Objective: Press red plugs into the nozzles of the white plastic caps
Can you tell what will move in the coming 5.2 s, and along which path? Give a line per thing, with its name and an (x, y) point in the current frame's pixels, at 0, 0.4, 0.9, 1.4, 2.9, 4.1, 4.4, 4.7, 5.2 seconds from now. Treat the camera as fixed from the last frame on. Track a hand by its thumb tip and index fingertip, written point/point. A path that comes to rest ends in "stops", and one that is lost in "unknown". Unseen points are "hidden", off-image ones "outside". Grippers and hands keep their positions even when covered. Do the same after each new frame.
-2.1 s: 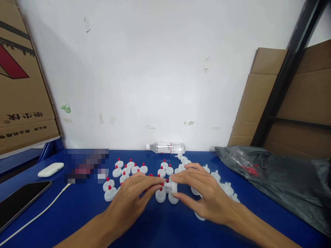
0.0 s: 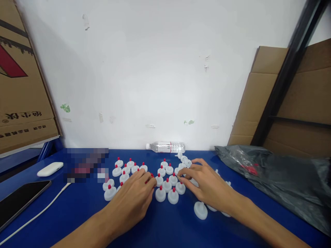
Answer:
white plastic nozzle cap: hidden (190, 170) (189, 169) (175, 190) (183, 183) (183, 206) stops
white plastic nozzle cap: (201, 210) (201, 210) (201, 210) (201, 210) (201, 210) (200, 210) (198, 209) (198, 200) (204, 219)
small red plug: hidden hidden hidden hidden (176, 183) (184, 199) stops
left hand: (151, 187)/(155, 192) (152, 185)/(157, 189) (152, 184)/(158, 185) (161, 189)/(168, 189) (151, 182)/(154, 183) (150, 183)/(151, 188) (150, 179)/(152, 185) (150, 179)/(158, 180) (153, 180)/(160, 181)
right hand: (182, 177)/(179, 178) (188, 172)/(188, 174) (183, 173)/(185, 168) (176, 199)/(167, 185) (181, 187)/(176, 182) (198, 219)/(196, 203) (203, 220)/(196, 206) (193, 181)/(191, 181) (213, 231)/(201, 213)

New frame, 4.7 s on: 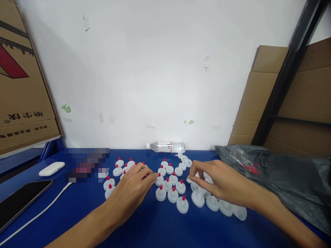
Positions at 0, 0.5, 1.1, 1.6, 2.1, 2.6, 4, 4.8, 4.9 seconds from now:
white plastic nozzle cap: (198, 199) (204, 218) (188, 188) (177, 186) (175, 196) (175, 197) (165, 215) stops
small red plug: hidden hidden hidden hidden (165, 193) (165, 195) (165, 207) stops
left hand: (150, 179)/(158, 179) (153, 179)/(160, 180) (155, 181)/(162, 180) (161, 190)/(170, 186) (166, 193)/(169, 194) (166, 197)/(171, 201) (148, 184)/(148, 183) (151, 181)/(152, 184) (152, 180)/(153, 184)
right hand: (193, 180)/(191, 180) (213, 230)/(200, 212) (190, 194)/(184, 186) (179, 195)/(172, 181) (176, 208)/(169, 186) (177, 210)/(171, 187) (186, 175)/(179, 168) (184, 177)/(172, 167) (185, 178)/(173, 170)

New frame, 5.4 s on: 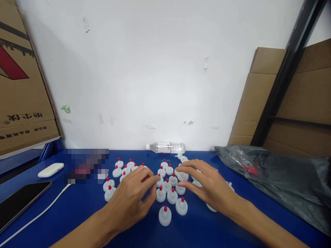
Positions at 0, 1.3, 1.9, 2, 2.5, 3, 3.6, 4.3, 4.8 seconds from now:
white plastic nozzle cap: (182, 175) (173, 195) (187, 174) (186, 177) (185, 180) stops
white plastic nozzle cap: hidden hidden hidden hidden hidden hidden (187, 165) (177, 179) (174, 185)
small red plug: hidden (164, 192) (185, 169) (185, 172) (186, 174) stops
left hand: (154, 183)/(161, 183) (161, 190)/(167, 201) (149, 181)/(150, 186) (151, 183)/(151, 188) (150, 185)/(148, 191) (147, 184)/(150, 190) (152, 182)/(159, 186) (158, 186)/(166, 182) (157, 186)/(166, 186)
right hand: (180, 183)/(176, 171) (174, 206)/(172, 196) (184, 170)/(186, 171) (183, 172)/(184, 173) (189, 164)/(185, 161) (191, 161)/(194, 173) (190, 169)/(188, 166) (181, 183)/(178, 181) (179, 191)/(167, 178)

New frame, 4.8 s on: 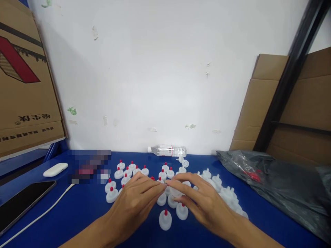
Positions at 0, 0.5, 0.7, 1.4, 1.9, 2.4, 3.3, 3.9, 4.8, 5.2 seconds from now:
white plastic nozzle cap: (182, 211) (182, 211) (182, 211) (182, 211) (182, 211) (185, 214) (190, 218) (184, 207) stops
white plastic nozzle cap: (175, 189) (177, 189) (176, 193) (174, 202) (180, 189) (174, 216) stops
white plastic nozzle cap: hidden hidden hidden hidden hidden hidden hidden hidden (195, 171) (189, 166)
small red plug: hidden hidden (167, 194) (165, 198) (168, 205) (172, 211) (177, 207) stops
left hand: (158, 189)/(168, 189) (160, 193)/(169, 190) (160, 194)/(169, 192) (161, 199)/(164, 209) (167, 214)/(167, 213) (150, 182)/(152, 189) (148, 186)/(146, 191) (149, 189)/(151, 193) (148, 190)/(152, 197) (148, 189)/(149, 194)
right hand: (180, 195)/(168, 182) (176, 200)/(175, 185) (176, 204)/(176, 188) (172, 213)/(172, 202) (180, 194)/(177, 194) (171, 221)/(170, 212) (187, 206)/(178, 200) (190, 172)/(188, 173) (192, 172)/(188, 165) (197, 174)/(181, 168)

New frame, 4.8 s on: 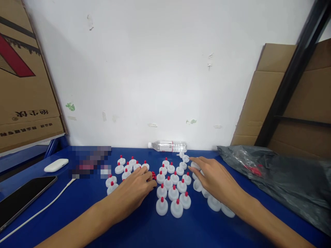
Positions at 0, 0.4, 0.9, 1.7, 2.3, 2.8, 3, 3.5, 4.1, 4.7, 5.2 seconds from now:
white plastic nozzle cap: (195, 166) (189, 161) (183, 175) (173, 187) (174, 197) (183, 168) (181, 170) (180, 173) stops
white plastic nozzle cap: hidden hidden hidden hidden hidden hidden hidden hidden hidden (179, 147) (164, 161)
small red plug: hidden hidden (154, 178) (164, 185) (167, 193) (174, 181) (176, 177) (181, 168) stops
left hand: (148, 185)/(152, 191) (148, 183)/(149, 189) (153, 179)/(156, 182) (162, 187)/(166, 187) (162, 193)/(167, 203) (150, 175)/(153, 179) (151, 178)/(154, 179) (149, 180)/(151, 180) (145, 181)/(148, 183) (144, 179)/(147, 185) (151, 177)/(152, 183)
right hand: (193, 167)/(189, 160) (198, 169)/(182, 163) (185, 180)/(175, 170) (182, 194)/(168, 183) (179, 205)/(167, 198) (187, 170)/(178, 163) (186, 171)/(177, 172) (188, 160)/(184, 164) unknown

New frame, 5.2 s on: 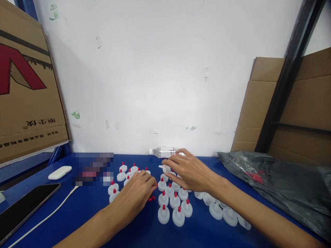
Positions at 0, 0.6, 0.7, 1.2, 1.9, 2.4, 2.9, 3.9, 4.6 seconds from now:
white plastic nozzle cap: (166, 168) (167, 172) (168, 172) (168, 174) (164, 178) (163, 175) (162, 178) (177, 163) (177, 168)
small red plug: hidden hidden hidden hidden (156, 174) (154, 173) (155, 176) (172, 161) (177, 163)
left hand: (153, 184)/(154, 190) (152, 193)/(153, 200) (151, 191)/(153, 198) (150, 193)/(151, 197) (158, 173)/(157, 175) (158, 173)/(157, 173) (158, 172)/(155, 193) (153, 199)/(155, 194) (154, 192)/(154, 199)
right hand: (166, 174)/(163, 165) (167, 179)/(163, 169) (167, 179)/(163, 170) (167, 180)/(163, 171) (164, 187)/(160, 174) (164, 182)/(159, 169) (167, 179)/(157, 173) (176, 160)/(172, 160) (175, 165)/(177, 168)

